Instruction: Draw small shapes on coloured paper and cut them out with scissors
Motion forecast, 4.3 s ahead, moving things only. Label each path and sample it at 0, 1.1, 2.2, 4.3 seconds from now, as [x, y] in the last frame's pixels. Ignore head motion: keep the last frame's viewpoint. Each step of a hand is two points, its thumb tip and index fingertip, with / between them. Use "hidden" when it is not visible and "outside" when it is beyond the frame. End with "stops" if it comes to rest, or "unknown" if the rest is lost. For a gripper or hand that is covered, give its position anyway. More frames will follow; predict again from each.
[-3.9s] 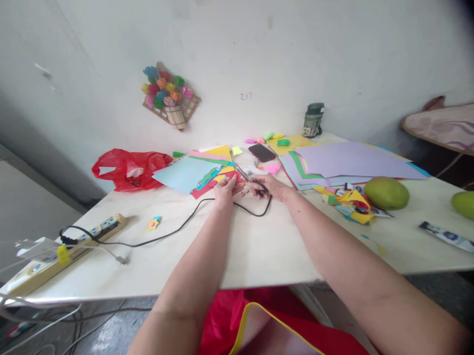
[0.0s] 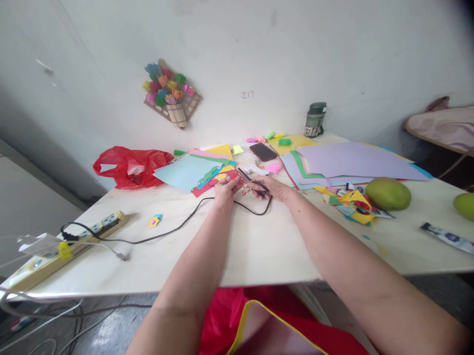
black-handled scissors: [253, 183] [253, 184] [253, 184] [260, 169]
right hand: [244, 186]/[251, 190] [245, 187]/[251, 190] [244, 186]/[251, 190] [256, 175]/[258, 171]

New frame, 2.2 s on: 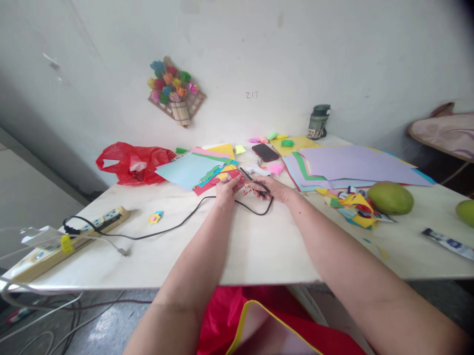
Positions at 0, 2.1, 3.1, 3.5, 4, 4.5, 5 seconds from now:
black-handled scissors: [255, 184] [262, 169] [267, 180] [265, 181] [259, 182] stops
left hand: [243, 175]/[233, 181] [242, 179]/[236, 179] [240, 184]/[238, 184] [239, 186]/[239, 185] [238, 186]/[236, 185] [238, 188]/[237, 183] [236, 184]/[234, 185]
right hand: [246, 186]/[252, 190] [258, 175]/[260, 171] [271, 188]/[269, 183] [271, 189]/[268, 185] [268, 186]/[266, 184] [259, 185]/[258, 181] [257, 186]/[260, 183]

